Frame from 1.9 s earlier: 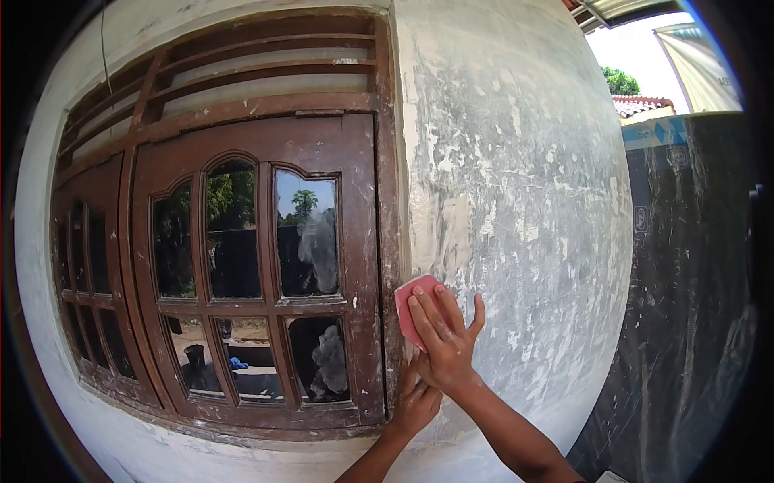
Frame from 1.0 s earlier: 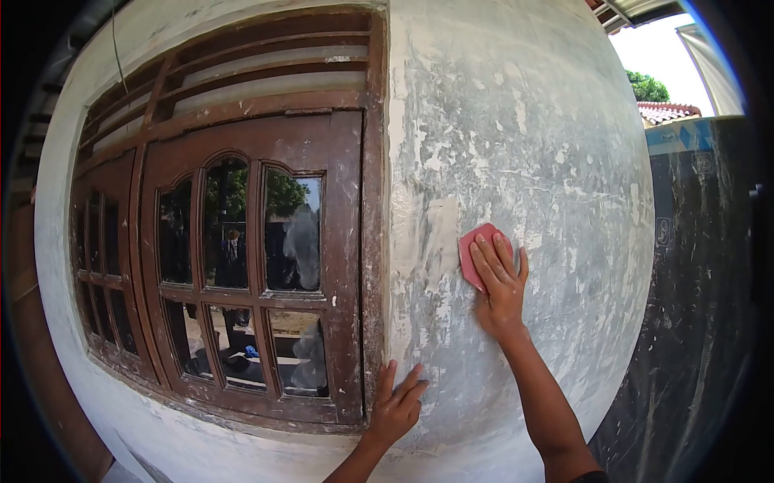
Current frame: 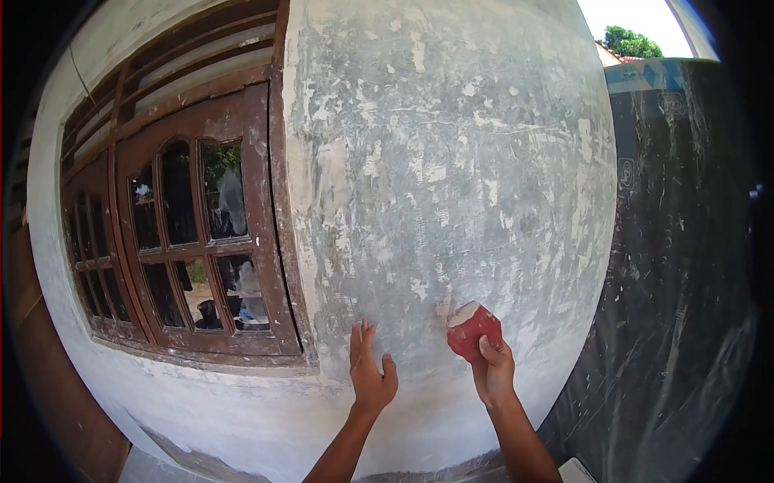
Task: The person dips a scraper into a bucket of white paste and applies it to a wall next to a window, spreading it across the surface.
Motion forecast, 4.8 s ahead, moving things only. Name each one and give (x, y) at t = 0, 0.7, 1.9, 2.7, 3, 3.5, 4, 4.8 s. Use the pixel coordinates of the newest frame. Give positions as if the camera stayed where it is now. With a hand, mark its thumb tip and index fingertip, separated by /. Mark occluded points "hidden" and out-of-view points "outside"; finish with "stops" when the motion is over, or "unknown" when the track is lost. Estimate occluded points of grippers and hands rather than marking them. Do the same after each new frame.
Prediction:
red plastic scraper: (474, 332) outside outside outside outside outside outside outside
left hand: (384, 357)/(371, 327) outside/(488, 471) outside outside stops
right hand: (482, 335)/(474, 323) outside/(553, 480) outside outside outside outside outside outside

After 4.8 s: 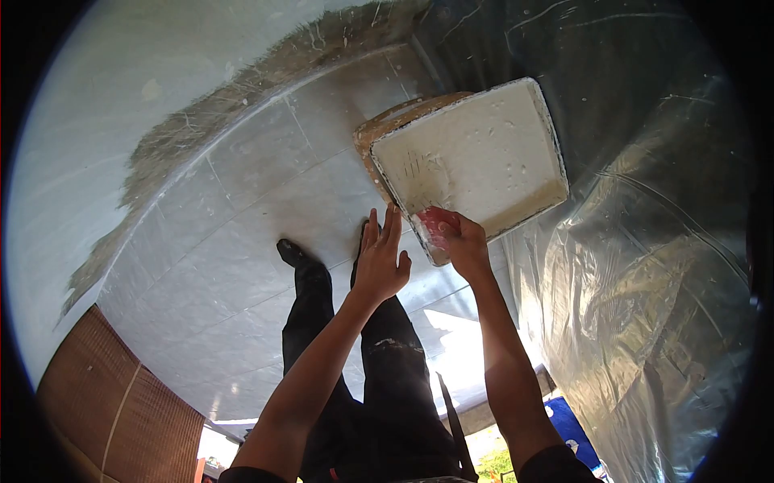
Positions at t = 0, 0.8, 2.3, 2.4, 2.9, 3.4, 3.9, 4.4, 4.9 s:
red plastic scraper: (438, 226) (457, 224) hidden hidden hidden hidden hidden hidden hidden
right hand: (442, 225)/(433, 212) (463, 215)/(456, 208) unknown

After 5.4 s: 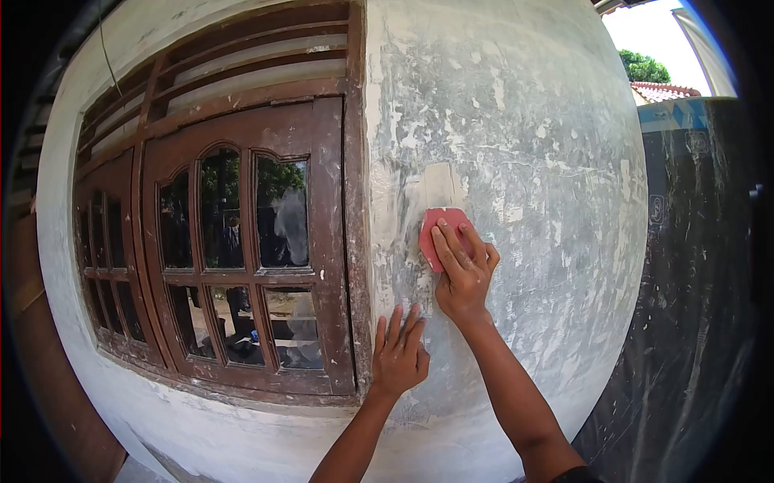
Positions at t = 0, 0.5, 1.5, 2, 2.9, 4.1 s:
red plastic scraper: (445, 238) (466, 217) (476, 181) (477, 252) (461, 264) (488, 262)
right hand: (450, 265)/(436, 233) (473, 242)/(459, 209) (488, 206)/(473, 171) (483, 278)/(470, 246) (464, 287)/(451, 259) (494, 289)/(481, 259)

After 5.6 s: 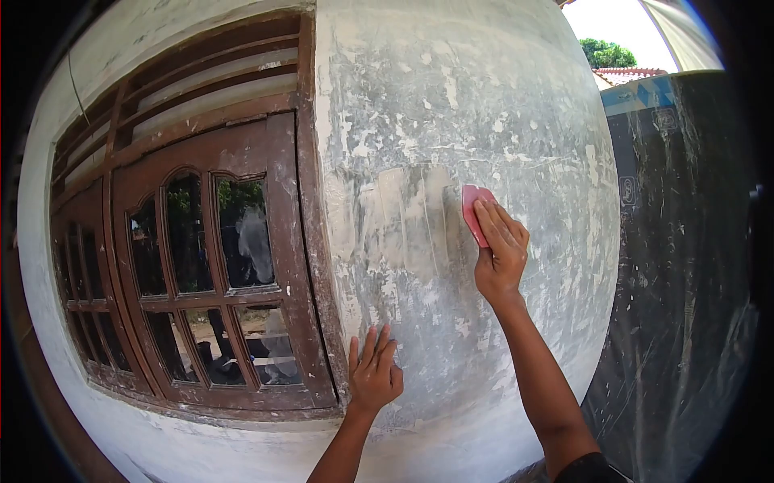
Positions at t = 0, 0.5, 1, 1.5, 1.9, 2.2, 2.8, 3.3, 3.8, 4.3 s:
red plastic scraper: (479, 214) (456, 336) (437, 295) (392, 197) (395, 319) (365, 211) (334, 194) (369, 317) (366, 327) (362, 203)
left hand: (389, 362)/(392, 343) (388, 362)/(393, 345) (387, 367)/(391, 347) (388, 368)/(392, 348) (386, 378)/(389, 357) (384, 379)/(389, 360) (382, 380)/(387, 365) (382, 379)/(385, 365) (386, 388)/(384, 374) (380, 387)/(386, 373)
right hand: (488, 238)/(476, 205) (461, 347)/(444, 329) (440, 317)/(426, 294) (407, 234)/(385, 199) (397, 341)/(381, 315) (375, 241)/(351, 205) (351, 221)/(322, 188) (374, 340)/(352, 316) (372, 350)/(351, 331) (375, 229)/(348, 195)

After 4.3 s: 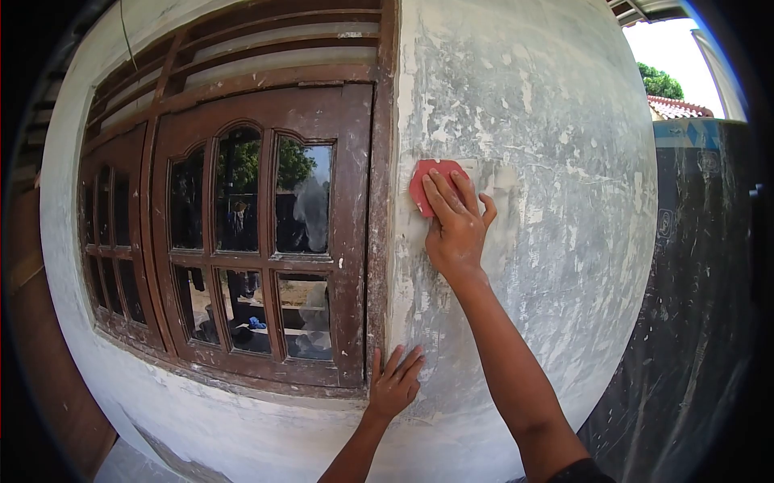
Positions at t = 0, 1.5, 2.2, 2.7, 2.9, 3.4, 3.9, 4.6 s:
red plastic scraper: (438, 187) (417, 262) (413, 289) (410, 277) (430, 287) (437, 290) (448, 317) (485, 400)
left hand: (411, 374)/(420, 361) (412, 375)/(420, 360) (412, 377)/(416, 363) (411, 377)/(417, 362) (411, 376)/(417, 362) (410, 375)/(417, 362) (411, 375)/(418, 361) (434, 416)/(433, 394)
right hand: (444, 215)/(427, 176) (419, 288)/(401, 260) (417, 314)/(400, 291) (415, 299)/(394, 279) (431, 308)/(416, 285) (435, 311)/(420, 286) (447, 335)/(434, 314) (487, 416)/(477, 403)

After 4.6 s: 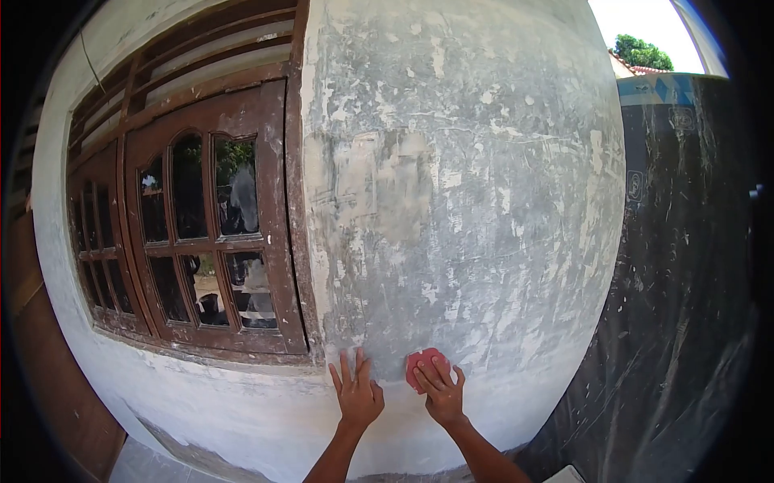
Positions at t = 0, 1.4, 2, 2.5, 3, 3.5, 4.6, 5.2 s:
red plastic scraper: (426, 369) outside outside outside outside outside outside (539, 444)
left hand: (371, 383)/(367, 360) outside stops
right hand: (431, 386)/(415, 371) outside outside outside outside outside outside (549, 443)/(538, 437)

